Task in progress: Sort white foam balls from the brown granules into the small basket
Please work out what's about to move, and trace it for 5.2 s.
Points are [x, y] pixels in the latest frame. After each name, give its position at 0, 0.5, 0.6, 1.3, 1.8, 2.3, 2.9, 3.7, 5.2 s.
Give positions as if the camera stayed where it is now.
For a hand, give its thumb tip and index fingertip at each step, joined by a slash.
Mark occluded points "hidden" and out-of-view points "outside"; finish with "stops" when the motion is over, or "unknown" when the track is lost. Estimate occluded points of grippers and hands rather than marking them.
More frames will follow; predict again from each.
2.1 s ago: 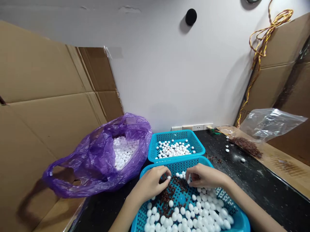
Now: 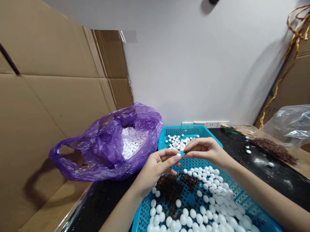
white foam ball: [179, 155] [185, 164] [185, 163] [186, 162] [187, 165] [188, 169] [188, 170] [179, 155] [180, 159]
small brown granule: [183, 155] [191, 168] [191, 168] [189, 164] [190, 168] hidden hidden hidden hidden
left hand: [182, 158]/[182, 155] [186, 165]/[186, 164] [187, 166]/[186, 165] [185, 165]/[186, 162] [187, 169]/[187, 165] [188, 172]/[188, 168] [188, 172]/[188, 170] [180, 157]/[179, 155] [183, 159]/[182, 158]
right hand: [190, 157]/[188, 152] [194, 170]/[194, 164] [194, 171]/[195, 165] [193, 166]/[194, 163] [193, 170]/[196, 165] [193, 173]/[195, 165] [191, 173]/[194, 165] [188, 160]/[188, 154] [188, 158]/[188, 159]

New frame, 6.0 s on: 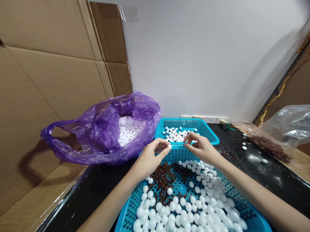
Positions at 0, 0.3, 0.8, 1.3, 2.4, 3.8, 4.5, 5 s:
white foam ball: [170, 147] [170, 148] [171, 149] [171, 154] [171, 160] [175, 149] [176, 152] [176, 152]
left hand: [171, 147]/[171, 147] [172, 148]/[172, 147] [173, 149]/[172, 149] [173, 154]/[173, 155] [173, 161]/[173, 161] [176, 152]/[176, 149] [177, 156]/[177, 151] [177, 156]/[175, 154]
right hand: [185, 145]/[185, 145] [183, 153]/[181, 155] [188, 181]/[184, 178] [188, 179]/[186, 180] [190, 184]/[183, 184] [184, 150]/[184, 153] [182, 151]/[183, 154] [181, 152]/[182, 153]

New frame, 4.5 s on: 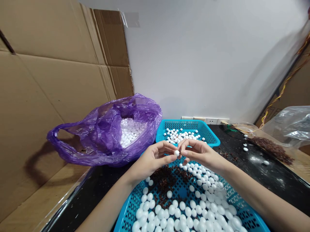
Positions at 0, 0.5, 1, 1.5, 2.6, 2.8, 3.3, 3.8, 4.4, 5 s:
white foam ball: [177, 153] [177, 153] [177, 156] [174, 149] [166, 140] [162, 139] [162, 143] [161, 142] stops
left hand: [177, 157]/[177, 153] [178, 158]/[176, 155] [178, 159]/[176, 156] [175, 152]/[175, 150] [167, 143]/[166, 141] [164, 142]/[162, 140] [165, 144]/[162, 144] [162, 143]/[159, 143] stops
right hand: [183, 153]/[184, 155] [182, 154]/[182, 155] [180, 157]/[182, 154] [184, 147]/[181, 149] [180, 147]/[182, 149] [179, 150]/[182, 152] [177, 157]/[180, 158] [179, 168]/[182, 171] [180, 172]/[183, 174] [181, 178]/[182, 179]

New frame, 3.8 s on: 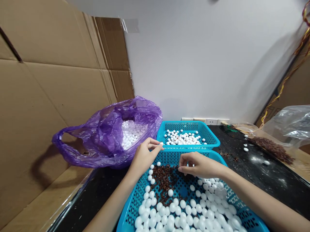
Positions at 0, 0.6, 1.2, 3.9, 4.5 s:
right hand: [180, 169]/[183, 172] [180, 172]/[183, 175] [182, 178]/[183, 180] [184, 167]/[184, 167] [194, 187]/[193, 183]

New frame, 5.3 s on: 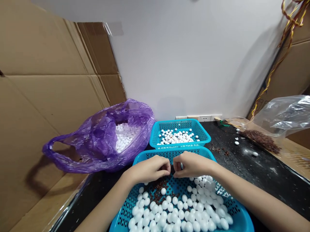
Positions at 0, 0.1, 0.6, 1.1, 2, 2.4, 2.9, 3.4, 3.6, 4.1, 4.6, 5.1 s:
left hand: [169, 173]/[169, 176] [169, 167]/[170, 169] [166, 161]/[168, 156] [167, 163]/[164, 161] [166, 165]/[165, 163] [166, 164]/[164, 162] [166, 163]/[165, 162] [166, 162]/[165, 162] [166, 162]/[165, 161] [166, 163]/[164, 162] stops
right hand: [176, 177]/[178, 174] [174, 171]/[175, 169] [169, 164]/[169, 158] [168, 158]/[168, 154] [168, 156]/[167, 155] [168, 154]/[168, 155] [167, 155]/[168, 157] [167, 156]/[168, 156] [167, 156]/[168, 157] [166, 160]/[170, 160] [166, 163]/[170, 163] [166, 165]/[170, 164]

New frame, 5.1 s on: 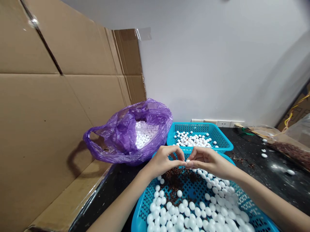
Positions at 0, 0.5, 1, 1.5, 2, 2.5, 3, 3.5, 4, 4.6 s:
white foam ball: [188, 161] [187, 158] [187, 161] [189, 150] hidden hidden hidden hidden hidden hidden
left hand: [186, 163]/[183, 162] [186, 162]/[182, 161] [185, 162]/[181, 162] [185, 159]/[179, 159] [185, 160]/[180, 160] [185, 166]/[185, 166] [180, 177]/[182, 175] [181, 176]/[182, 176] [177, 174]/[180, 175] [179, 171]/[182, 172]
right hand: [189, 164]/[191, 164] [190, 158]/[188, 158] [190, 162]/[189, 162] [192, 153]/[190, 146] [201, 140]/[201, 132] [195, 149]/[195, 148] [198, 167]/[191, 170] [196, 169]/[191, 171] [191, 170]/[188, 171] [191, 167]/[188, 167]

